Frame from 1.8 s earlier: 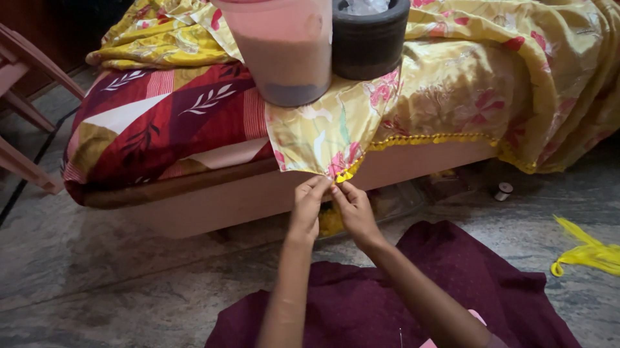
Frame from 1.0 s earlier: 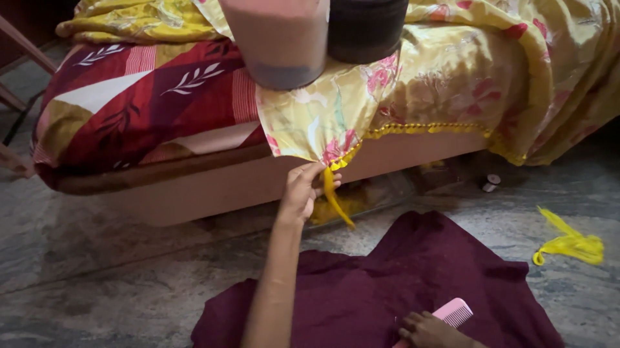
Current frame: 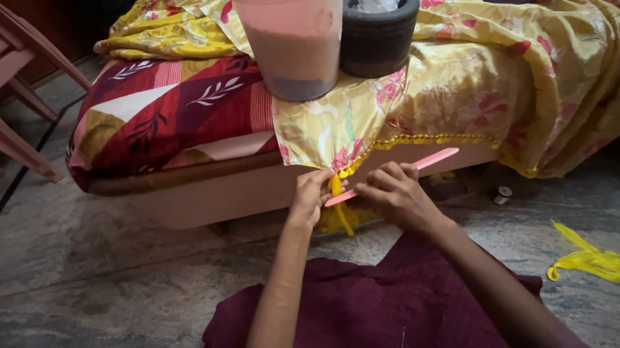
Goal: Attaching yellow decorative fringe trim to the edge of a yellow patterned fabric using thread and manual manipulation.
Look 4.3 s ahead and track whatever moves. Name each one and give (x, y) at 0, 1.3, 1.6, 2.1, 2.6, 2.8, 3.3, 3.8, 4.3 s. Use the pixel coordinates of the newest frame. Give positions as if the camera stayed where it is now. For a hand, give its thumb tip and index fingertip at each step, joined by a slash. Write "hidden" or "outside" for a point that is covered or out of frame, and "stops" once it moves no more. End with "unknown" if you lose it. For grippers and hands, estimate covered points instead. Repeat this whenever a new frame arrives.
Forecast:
pink comb: (392, 177) (401, 200) (395, 223) (413, 316) stops
yellow tassel thread strand: (339, 205) (334, 189) (340, 215) (340, 186) (344, 205) (343, 203) (334, 222) (337, 204) (329, 209)
left hand: (330, 170)/(338, 173) (330, 174)/(336, 182) (333, 177)/(342, 182) (340, 187)/(345, 186) (332, 182)/(331, 174) (330, 178)/(335, 179) (333, 180)/(341, 187) (332, 181)/(331, 179) (326, 176)/(323, 174)
right hand: (375, 191)/(357, 183) (365, 190)/(354, 189) (381, 210)/(374, 208) (379, 221)/(369, 212) (337, 181)/(329, 184) (339, 184)/(329, 184) (336, 190)/(325, 193) (348, 204)/(344, 194) (420, 250)/(417, 244)

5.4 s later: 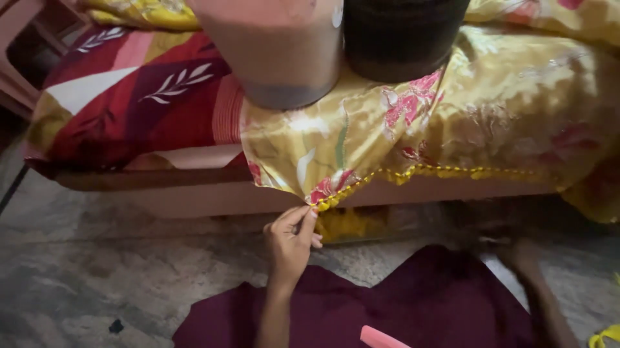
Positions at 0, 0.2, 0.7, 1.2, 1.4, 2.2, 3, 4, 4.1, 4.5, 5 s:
spool of silver thread: (452, 269) (435, 258) hidden hidden hidden hidden hidden outside hidden hidden hidden
yellow floral satin fabric: (460, 108) (464, 93) (523, 109) (504, 129) (495, 125) (498, 122) (498, 118) (499, 110) (500, 110) (488, 101) (497, 104)
yellow tassel thread strand: hidden hidden (314, 306) (315, 313) (315, 316) (316, 253) (323, 267) (319, 255) (315, 250) (309, 229) (311, 248)
left hand: (313, 209)/(315, 205) (309, 203)/(312, 198) (331, 217)/(335, 209) (331, 224)/(338, 218) (332, 222)/(333, 213) (322, 211)/(333, 206) (324, 211)/(336, 208) (320, 200)/(331, 202) (318, 198)/(326, 200) (315, 193)/(326, 193) (318, 191)/(315, 185)
right hand: (487, 243)/(489, 228) (429, 249)/(429, 224) (375, 285)/(355, 264) (386, 252)/(340, 251) (385, 254)/(342, 247) (327, 291)/(345, 265) (342, 297)/(348, 292) (356, 264)/(346, 252) (349, 271)/(336, 256) (316, 299)/(322, 258) (383, 292)/(340, 294)

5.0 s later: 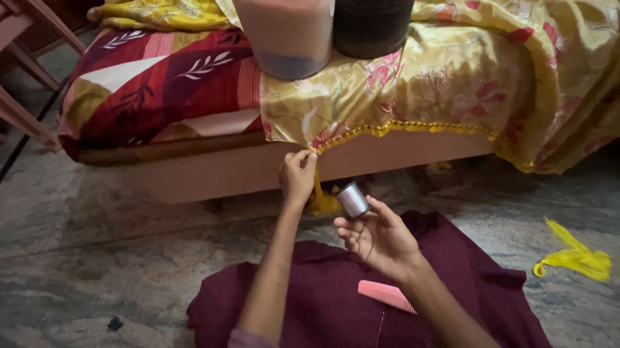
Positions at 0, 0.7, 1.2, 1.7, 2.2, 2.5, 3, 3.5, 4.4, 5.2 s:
spool of silver thread: (353, 200) (355, 200) (345, 219) (337, 232) (338, 254) (336, 256) (326, 245) (331, 246) (332, 240) (331, 240)
yellow floral satin fabric: (423, 75) (408, 79) stops
yellow tassel thread strand: (318, 184) (315, 164) stops
left hand: (313, 154)/(309, 152) (343, 219)/(340, 204) (334, 235)/(332, 224) (335, 252)/(326, 214) (344, 271)/(341, 237) (346, 276)/(342, 245) (337, 255)/(326, 231) (341, 250)/(327, 230) (339, 249)/(327, 222) (339, 248)/(326, 223)
right hand: (372, 198)/(343, 209) (373, 201)/(352, 208) (350, 234)/(352, 219) (346, 253)/(354, 220) (355, 273)/(361, 232) (354, 275)/(360, 232) (359, 262)/(358, 248) (349, 250)/(348, 239) (356, 248)/(352, 236) (356, 240)/(355, 239)

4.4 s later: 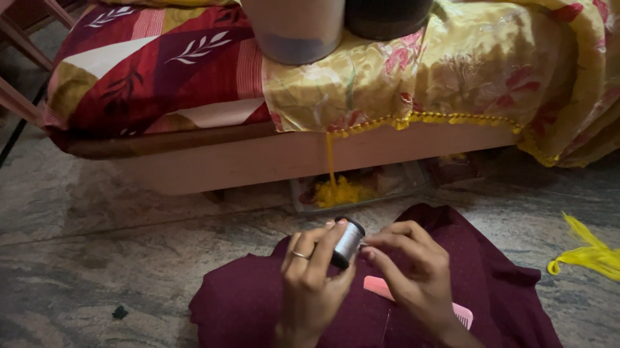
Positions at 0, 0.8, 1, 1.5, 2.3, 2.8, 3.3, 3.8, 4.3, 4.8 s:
spool of silver thread: (346, 243) (345, 242) (346, 241) (346, 244) (356, 250) (354, 253) (343, 247) (349, 244) (349, 234) (353, 240)
left hand: (353, 252)/(341, 224) (353, 250)/(339, 224) (355, 250)/(342, 221) (357, 254)/(345, 224) (377, 284)/(364, 232) (364, 269)/(365, 234) (342, 245)/(349, 238) (340, 238)/(341, 241) (352, 248)/(351, 235) (349, 242)/(345, 238)
right hand: (372, 252)/(369, 240) (373, 243)/(371, 242) (366, 245)/(364, 239) (381, 244)/(379, 228) (371, 263)/(363, 232) (371, 261)/(364, 238) (371, 248)/(356, 231) (356, 265)/(353, 228) (360, 258)/(363, 220) (357, 260)/(364, 223)

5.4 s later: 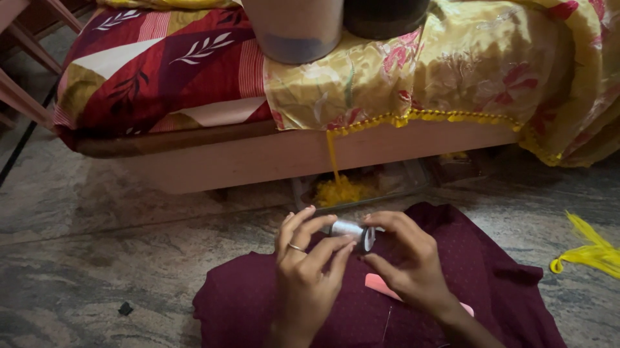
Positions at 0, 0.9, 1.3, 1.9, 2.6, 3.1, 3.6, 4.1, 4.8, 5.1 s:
spool of silver thread: (351, 235) (351, 241) (359, 234) (363, 242) (362, 233) (364, 239) (365, 237) (366, 236) (364, 234) (362, 239)
left hand: (351, 247)/(346, 239) (365, 259)/(344, 263) (369, 260)/(345, 242) (369, 257)/(358, 225) (364, 252)/(361, 244) (362, 251)/(356, 247) (373, 259)/(362, 222) (365, 257)/(360, 238) (359, 248)/(353, 246) (353, 254)/(351, 255)
right hand: (363, 256)/(366, 221) (358, 262)/(362, 233) (366, 257)/(372, 225) (390, 242)/(371, 222) (376, 258)/(375, 225) (381, 246)/(377, 227) (390, 229)/(381, 228) (379, 253)/(381, 231) (372, 257)/(377, 230) (374, 256)/(375, 231)

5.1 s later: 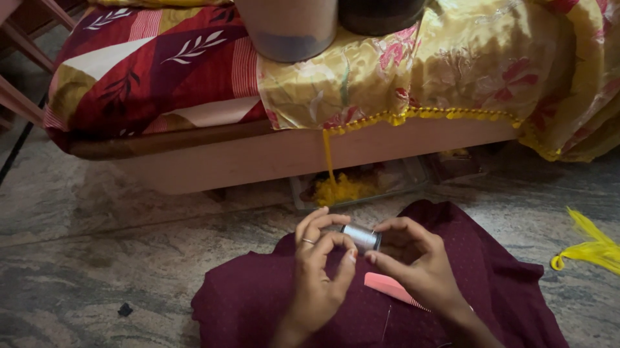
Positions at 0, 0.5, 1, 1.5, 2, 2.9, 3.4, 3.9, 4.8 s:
spool of silver thread: (360, 239) (366, 244) (361, 248) (357, 246) (356, 251) (365, 251) (373, 249) (369, 261) (440, 250)
left hand: (351, 254)/(350, 255) (380, 266)/(363, 222) (368, 263)/(361, 220) (367, 264)/(360, 218) (360, 264)/(361, 230) (380, 271)/(375, 242) (379, 263)/(374, 248) (360, 252)/(360, 244) (239, 259)/(239, 280)
right hand: (372, 256)/(374, 230) (392, 237)/(382, 230) (387, 242)/(375, 232) (380, 253)/(371, 233) (380, 250)/(372, 237) (387, 257)/(377, 236) (383, 249)/(370, 239) (376, 262)/(363, 245) (436, 271)/(423, 244)

